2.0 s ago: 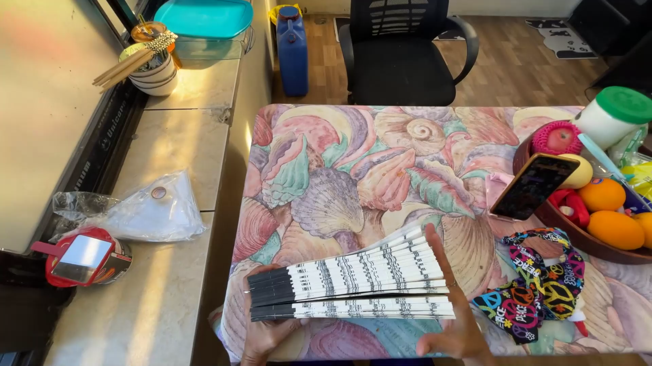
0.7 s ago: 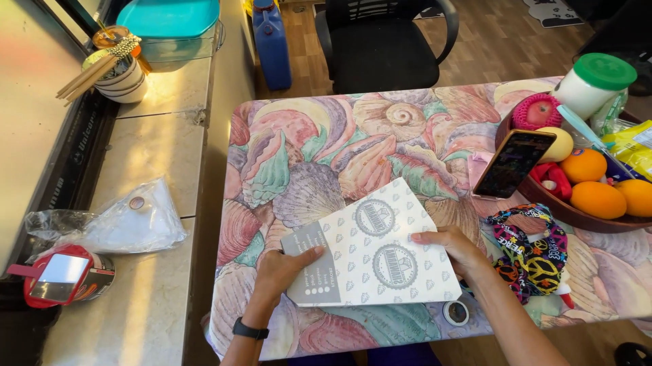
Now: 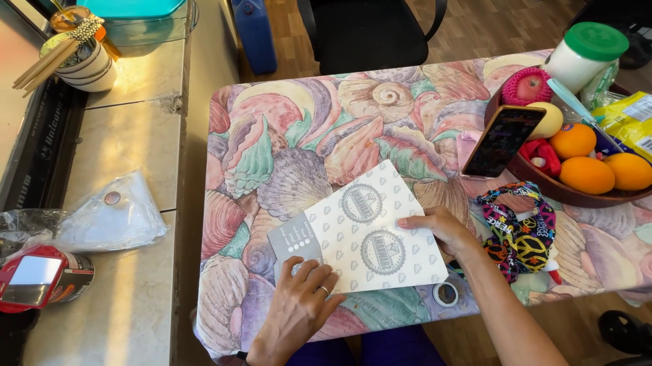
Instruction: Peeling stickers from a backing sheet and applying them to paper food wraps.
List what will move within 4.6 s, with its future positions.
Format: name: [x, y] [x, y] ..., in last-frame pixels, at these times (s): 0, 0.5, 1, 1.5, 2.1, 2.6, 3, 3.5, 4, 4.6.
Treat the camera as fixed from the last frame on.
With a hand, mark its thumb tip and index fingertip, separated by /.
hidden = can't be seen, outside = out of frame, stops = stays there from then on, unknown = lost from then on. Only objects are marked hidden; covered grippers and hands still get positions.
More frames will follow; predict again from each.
stack of printed paper food wraps: [359, 239] [360, 236] [355, 255] [365, 254] [367, 265] stops
left hand: [346, 293]/[334, 278] [344, 289]/[335, 277] [272, 262]/[257, 264] [297, 275]/[275, 280] [298, 289]/[282, 294] [330, 314]/[322, 302] [351, 319]/[352, 310] [353, 318]/[351, 311] [356, 318]/[352, 311] [354, 311]/[352, 311]
right hand: [401, 227]/[401, 226] [402, 223]/[404, 228] [404, 240]/[404, 241] [411, 242]/[410, 240] [413, 252]/[412, 251] [395, 315]/[396, 303] [392, 319]/[392, 309] [397, 322]/[394, 311] [396, 314]/[395, 306] [386, 314]/[387, 306]

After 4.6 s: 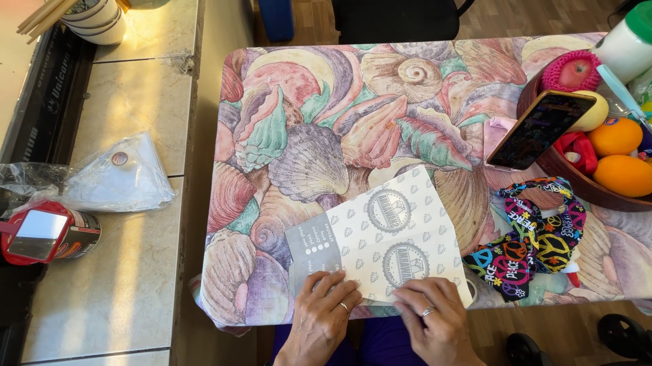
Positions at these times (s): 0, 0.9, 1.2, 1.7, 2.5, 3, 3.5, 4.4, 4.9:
small round white cap with dark centre: [471, 291] [471, 291] [471, 291] [471, 291] [471, 291] [471, 291] [471, 291] [471, 291] [439, 295]
left hand: [360, 294]/[358, 293] [315, 297]/[309, 295] [314, 292]/[307, 293] [316, 291]/[310, 295] [338, 306]/[342, 293] [350, 302]/[368, 292] [355, 302]/[368, 290] [357, 291]/[374, 289] [368, 297]/[371, 292]
right hand: [394, 299]/[396, 292] [371, 302]/[372, 295] [371, 294]/[373, 293] [369, 291]/[374, 292] [370, 287]/[378, 290] [391, 291]/[399, 290] [399, 293]/[408, 291] [440, 291]/[444, 292] [455, 303]/[452, 283]

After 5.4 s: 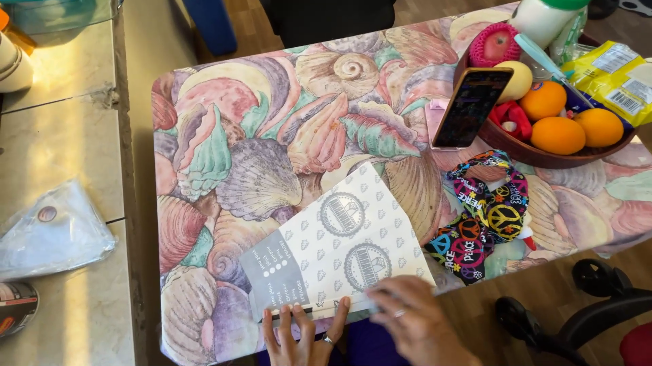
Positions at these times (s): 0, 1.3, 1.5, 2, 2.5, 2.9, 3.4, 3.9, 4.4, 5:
small round white cap with dark centre: [377, 303] [369, 300] [330, 311] [319, 302] [285, 301] [258, 301] [226, 300] stops
left hand: [333, 304]/[345, 298] [345, 316]/[318, 295] [330, 326]/[315, 294] [329, 313]/[320, 295] [350, 304]/[335, 309] [331, 330]/[319, 312] [237, 305]/[228, 286] [291, 310]/[289, 317] [294, 313]/[284, 346] [295, 298]/[293, 302]
right hand: [372, 315]/[368, 293] [357, 315]/[352, 291] [320, 324]/[320, 291] [324, 306]/[324, 273] [363, 307]/[357, 302] [363, 303]/[358, 300] [359, 306]/[356, 297] [355, 298]/[357, 300] stops

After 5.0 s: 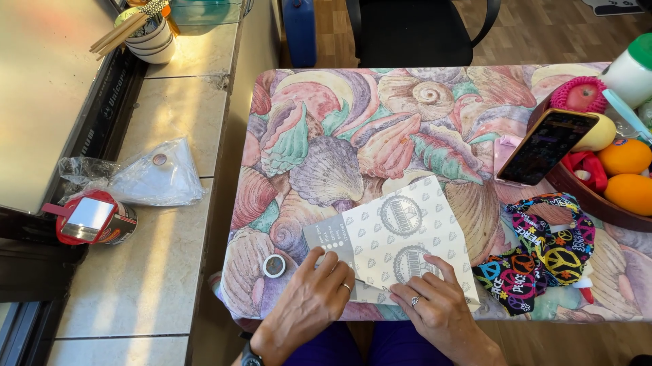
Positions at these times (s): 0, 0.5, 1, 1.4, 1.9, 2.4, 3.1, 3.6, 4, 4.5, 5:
shawarma paper wrap: [392, 242] [402, 225] [385, 233] [391, 241] [389, 256] [389, 257] [393, 260] [392, 258] [392, 259] [397, 258] [399, 259]
left hand: [345, 270]/[341, 274] [371, 305]/[364, 292] [375, 293]/[364, 269] [377, 295]/[365, 269] [379, 292]/[365, 270] [345, 270]/[352, 262] [348, 270]/[354, 265] [343, 265]/[356, 262] [365, 273]/[359, 282] [403, 329]/[403, 272] [389, 309]/[400, 274]
right hand: [392, 287]/[395, 289] [417, 266]/[418, 271] [376, 279]/[381, 275] [392, 190]/[393, 192] [387, 279]/[389, 275] [384, 281]/[385, 278] [441, 305]/[436, 293] [433, 299]/[433, 292] [434, 297]/[431, 293] [412, 295]/[427, 297] [277, 277]/[284, 282]

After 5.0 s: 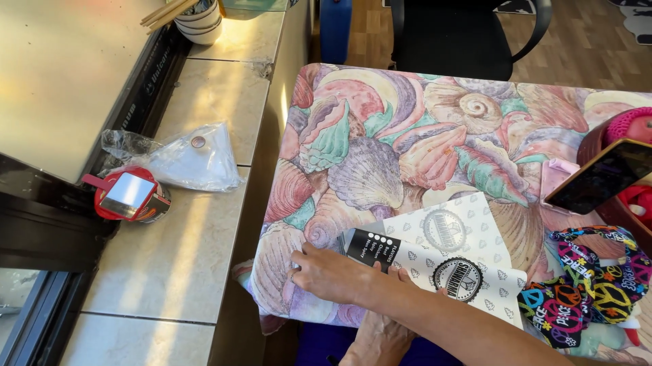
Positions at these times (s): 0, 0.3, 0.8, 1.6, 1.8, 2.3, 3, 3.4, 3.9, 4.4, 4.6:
shawarma paper wrap: [436, 272] [423, 264] [440, 257] [455, 255] [448, 259] [467, 254] [481, 255] [459, 265] [458, 266] [466, 266] [489, 266]
small round white cap with dark centre: [298, 263] [402, 238] [350, 231] [354, 237] [452, 243] [357, 235] [358, 236] [532, 262] [506, 318] [358, 236] [385, 238]
left hand: [420, 323]/[436, 288] [412, 314]/[439, 293] [419, 317]/[446, 289] [416, 311]/[442, 291] [419, 329]/[443, 288] [411, 306]/[442, 287] [419, 306]/[442, 286] [414, 332]/[436, 287] [410, 334]/[438, 289] [416, 337]/[440, 288] [442, 343]/[435, 289]
right hand: [309, 276]/[315, 282] [397, 258]/[388, 247] [351, 241]/[337, 232] [358, 246]/[347, 239] [461, 261]/[440, 245] [356, 250]/[349, 238] [357, 251]/[351, 240] [527, 268]/[519, 255] [499, 333]/[493, 308] [359, 253]/[347, 244] [382, 255]/[375, 241]

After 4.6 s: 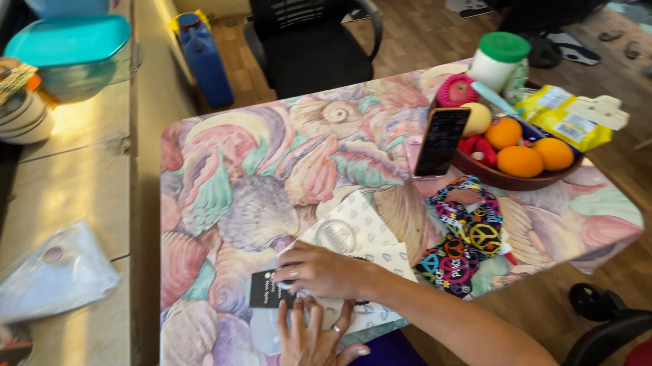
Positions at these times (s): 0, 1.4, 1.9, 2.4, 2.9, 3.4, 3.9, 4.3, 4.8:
shawarma paper wrap: [336, 281] outside stops
small round white cap with dark centre: [284, 274] [411, 257] stops
colourful peace-sign cloth headband: [461, 232] [451, 241] [532, 216] [525, 223] [514, 241] stops
left hand: [369, 351]/[351, 299] outside unknown
right hand: [288, 291]/[275, 282] [424, 293]/[430, 262] [580, 244]/[581, 234] [592, 255]/[584, 230] [427, 311]/[421, 297] [378, 328]/[379, 317] [382, 328]/[378, 316] [379, 316]/[381, 311] [352, 327]/[353, 318]

